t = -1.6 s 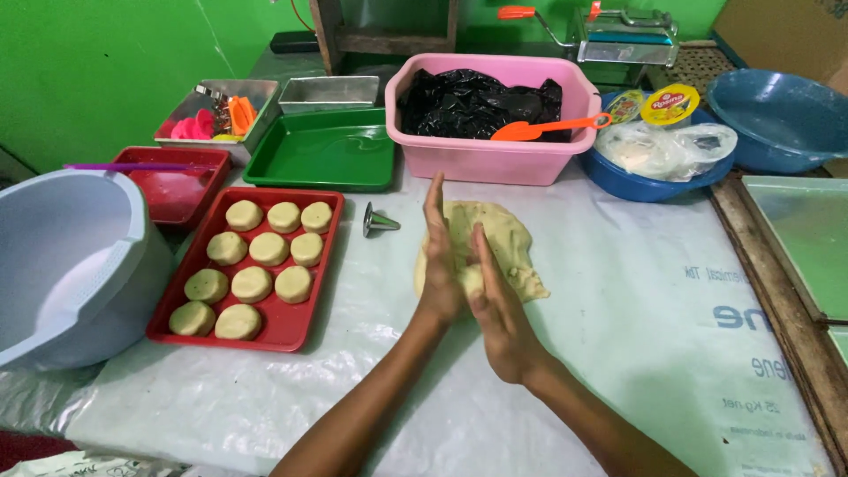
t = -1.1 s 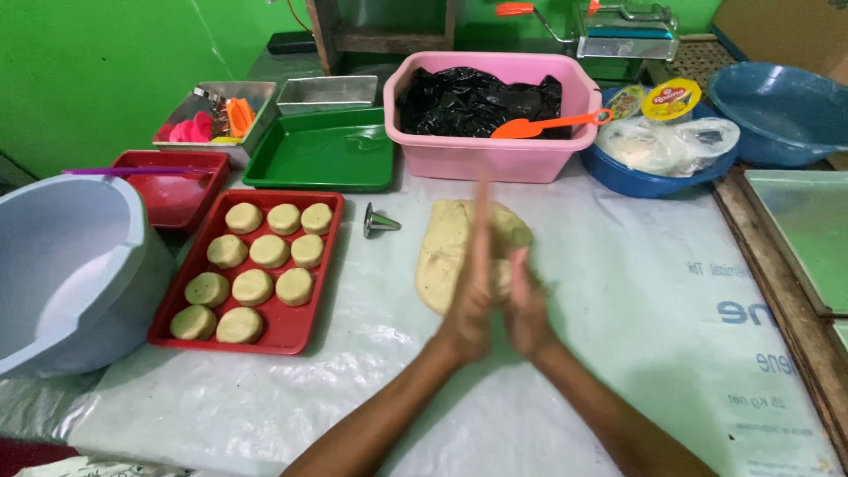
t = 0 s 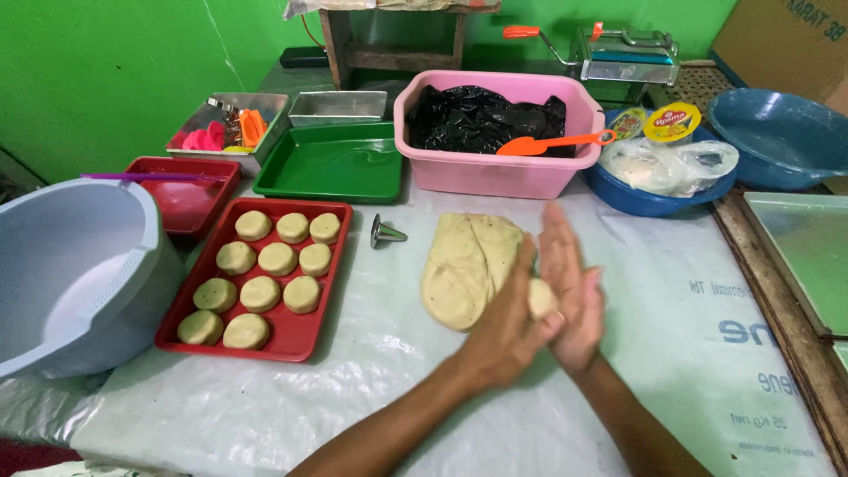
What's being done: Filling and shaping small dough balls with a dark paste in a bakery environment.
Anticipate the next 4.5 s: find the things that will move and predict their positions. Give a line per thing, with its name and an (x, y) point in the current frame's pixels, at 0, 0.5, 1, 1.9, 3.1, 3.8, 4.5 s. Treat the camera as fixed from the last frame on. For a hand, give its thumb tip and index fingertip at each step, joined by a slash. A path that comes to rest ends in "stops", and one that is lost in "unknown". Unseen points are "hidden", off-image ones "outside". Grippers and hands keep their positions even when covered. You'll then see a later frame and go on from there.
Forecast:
small round dough ball: (541, 299) (504, 254) (515, 266) (527, 282) (514, 294) (506, 254) (508, 264)
left hand: (564, 321)/(526, 240) (514, 256)/(478, 201) (526, 278)/(493, 214) (538, 298)/(502, 224) (524, 288)/(496, 218) (508, 255)/(499, 219) (502, 257)/(488, 220)
right hand: (594, 269)/(554, 205) (496, 292)/(509, 229) (504, 287)/(517, 229) (494, 290)/(502, 266) (494, 317)/(486, 269) (520, 256)/(531, 292) (541, 252)/(533, 293)

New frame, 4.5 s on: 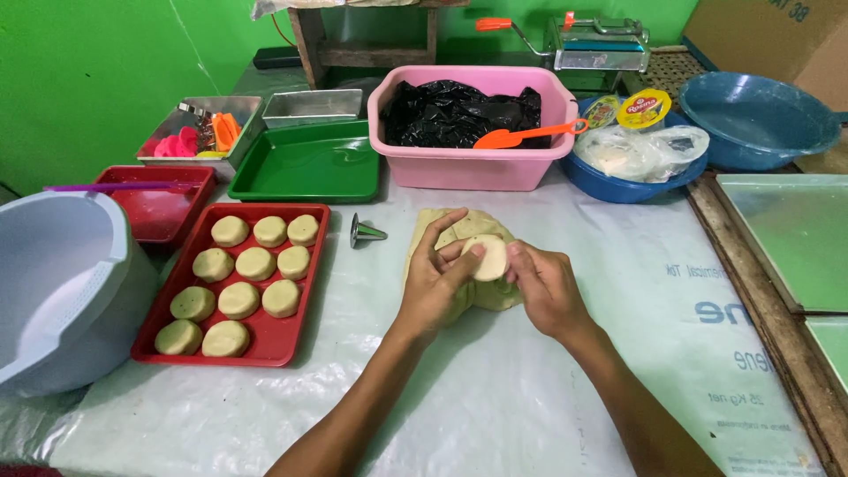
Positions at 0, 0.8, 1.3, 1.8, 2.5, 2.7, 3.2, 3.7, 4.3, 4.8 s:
small round dough ball: (485, 257) (482, 249) (503, 274) (499, 280) (475, 268) (490, 255) (503, 276) (505, 283) (500, 280) (509, 282)
left hand: (479, 250)/(464, 213) (473, 240)/(480, 245) (517, 292)/(509, 271) (504, 273)/(506, 260) (462, 229)/(495, 246) (482, 241)/(467, 234) (500, 267)/(509, 269) (521, 296)/(514, 294) (522, 293)/(513, 269) (525, 301)/(519, 283)
right hand: (517, 243)/(512, 285) (486, 274)/(509, 243) (475, 291)/(478, 242) (469, 295)/(477, 264) (465, 292)/(469, 244) (476, 272)/(488, 230) (473, 290)/(475, 235) (467, 293)/(475, 265) stops

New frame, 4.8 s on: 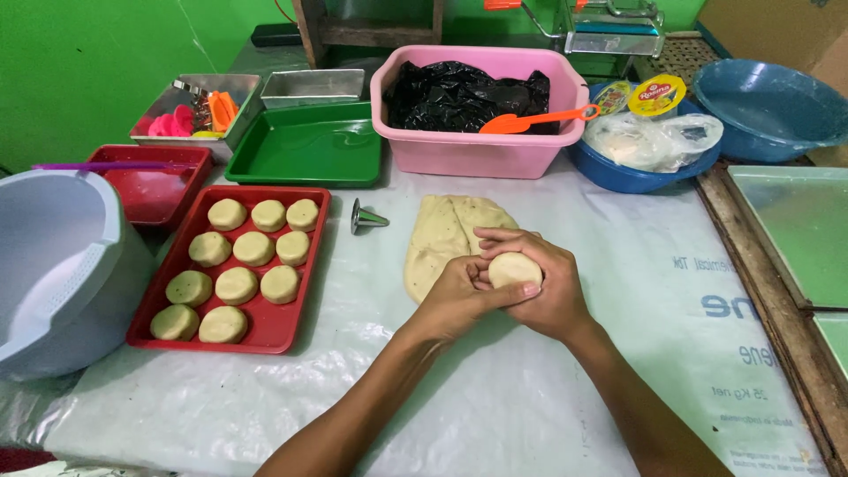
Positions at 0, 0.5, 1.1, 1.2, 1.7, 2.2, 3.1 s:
small round dough ball: (514, 273) (513, 273) (507, 278) (505, 276) (504, 264) (512, 270) (485, 264)
left hand: (529, 292)/(524, 274) (525, 286)/(523, 260) (513, 267)/(514, 269) (513, 265)/(511, 270) (519, 280)/(498, 240) (525, 288)/(498, 232) (503, 277)/(455, 206)
right hand: (472, 282)/(484, 257) (475, 282)/(480, 259) (471, 283)/(474, 260) (471, 284)/(475, 258) (481, 277)/(491, 245) (473, 286)/(479, 244) (497, 278)/(473, 243)

